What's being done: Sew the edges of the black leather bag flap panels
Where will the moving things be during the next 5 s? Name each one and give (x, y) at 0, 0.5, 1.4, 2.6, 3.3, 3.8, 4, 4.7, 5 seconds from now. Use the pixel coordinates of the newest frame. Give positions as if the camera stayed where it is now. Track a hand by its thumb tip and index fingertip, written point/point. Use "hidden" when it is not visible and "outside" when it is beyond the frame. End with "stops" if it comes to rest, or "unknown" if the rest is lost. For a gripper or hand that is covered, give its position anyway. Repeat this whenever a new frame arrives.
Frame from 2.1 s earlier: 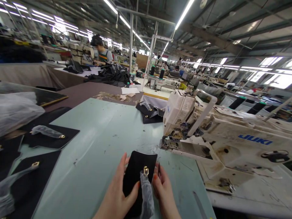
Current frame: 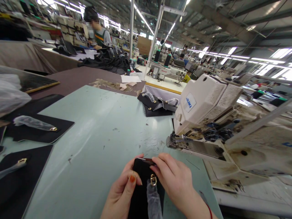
black leather flap panel with wrapped handle: (148, 198) (149, 198) (149, 196) (142, 173) (148, 177) (147, 177) (146, 176) (144, 179) (148, 168)
pink thread snips: (151, 162) (153, 162) (151, 159) (188, 189) (190, 183) (193, 196) (188, 194) (186, 190) (193, 193)
left hand: (132, 173)/(137, 186) (133, 174)/(139, 187) (134, 177)/(141, 189) (146, 190)/(158, 178) (174, 182)/(177, 188) (171, 185)/(175, 191) (171, 185)/(174, 193) unknown
right hand: (156, 165)/(154, 159) (157, 165)/(156, 160) (153, 160)/(152, 156) (177, 185)/(168, 171) (188, 184)/(176, 178) (192, 200)/(187, 192) (185, 193)/(186, 193) (175, 186)/(175, 198) (182, 186)/(175, 197)

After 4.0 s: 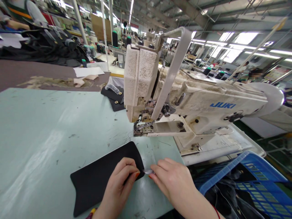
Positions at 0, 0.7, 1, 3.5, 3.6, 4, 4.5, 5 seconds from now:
black leather flap panel with wrapped handle: (105, 174) (107, 177) (107, 165) (79, 178) (81, 178) (70, 182) (75, 178) (88, 173)
pink thread snips: (151, 172) (151, 169) (152, 170) (187, 155) (188, 156) (150, 171) (155, 168) (153, 157)
right hand: (151, 172)/(152, 171) (140, 170)/(145, 180) (143, 168)/(141, 179) (185, 152)/(175, 153) (188, 151)/(179, 151) (148, 172)/(143, 172) (151, 164)/(149, 165) (154, 157)/(153, 154)

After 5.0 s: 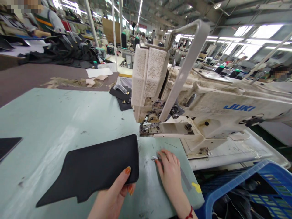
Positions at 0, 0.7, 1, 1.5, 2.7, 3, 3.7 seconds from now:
black leather flap panel with wrapped handle: (96, 169) (110, 166) (99, 158) (99, 157) (98, 160) (99, 156) (108, 160)
right hand: (159, 159)/(158, 155) (117, 173)/(114, 168) (121, 191)/(116, 189) (128, 209)/(121, 205) (143, 207)/(135, 205) (141, 211)/(134, 209) (142, 197)/(138, 189)

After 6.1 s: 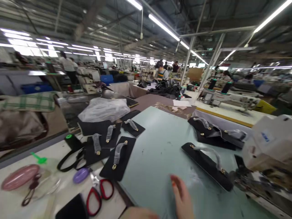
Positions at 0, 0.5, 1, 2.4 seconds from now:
black leather flap panel with wrapped handle: (119, 158) (141, 163) (188, 183) (195, 160)
left hand: (152, 204)/(154, 193) (147, 166)/(146, 166) (201, 191)/(197, 191) (220, 172)/(212, 171)
right hand: (171, 184)/(171, 179) (182, 215)/(178, 197) (231, 208)/(218, 191) (237, 182)/(228, 193)

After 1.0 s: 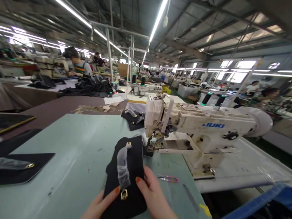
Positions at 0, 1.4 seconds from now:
black leather flap panel with wrapped handle: (125, 175) (131, 148)
left hand: (119, 181)/(123, 181) (138, 149)/(135, 151)
right hand: (137, 177)/(134, 167) (147, 148)/(146, 159)

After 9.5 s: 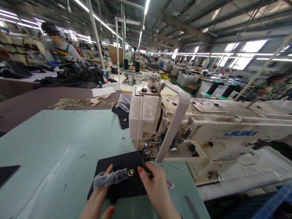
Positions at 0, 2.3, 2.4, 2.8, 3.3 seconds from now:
black leather flap panel with wrapped handle: (118, 176) (102, 169) (101, 169) (102, 167) (108, 163)
right hand: (140, 167)/(139, 176) (141, 170)/(136, 187) (140, 171)/(136, 188) (140, 168)/(138, 186) (140, 160)/(140, 176)

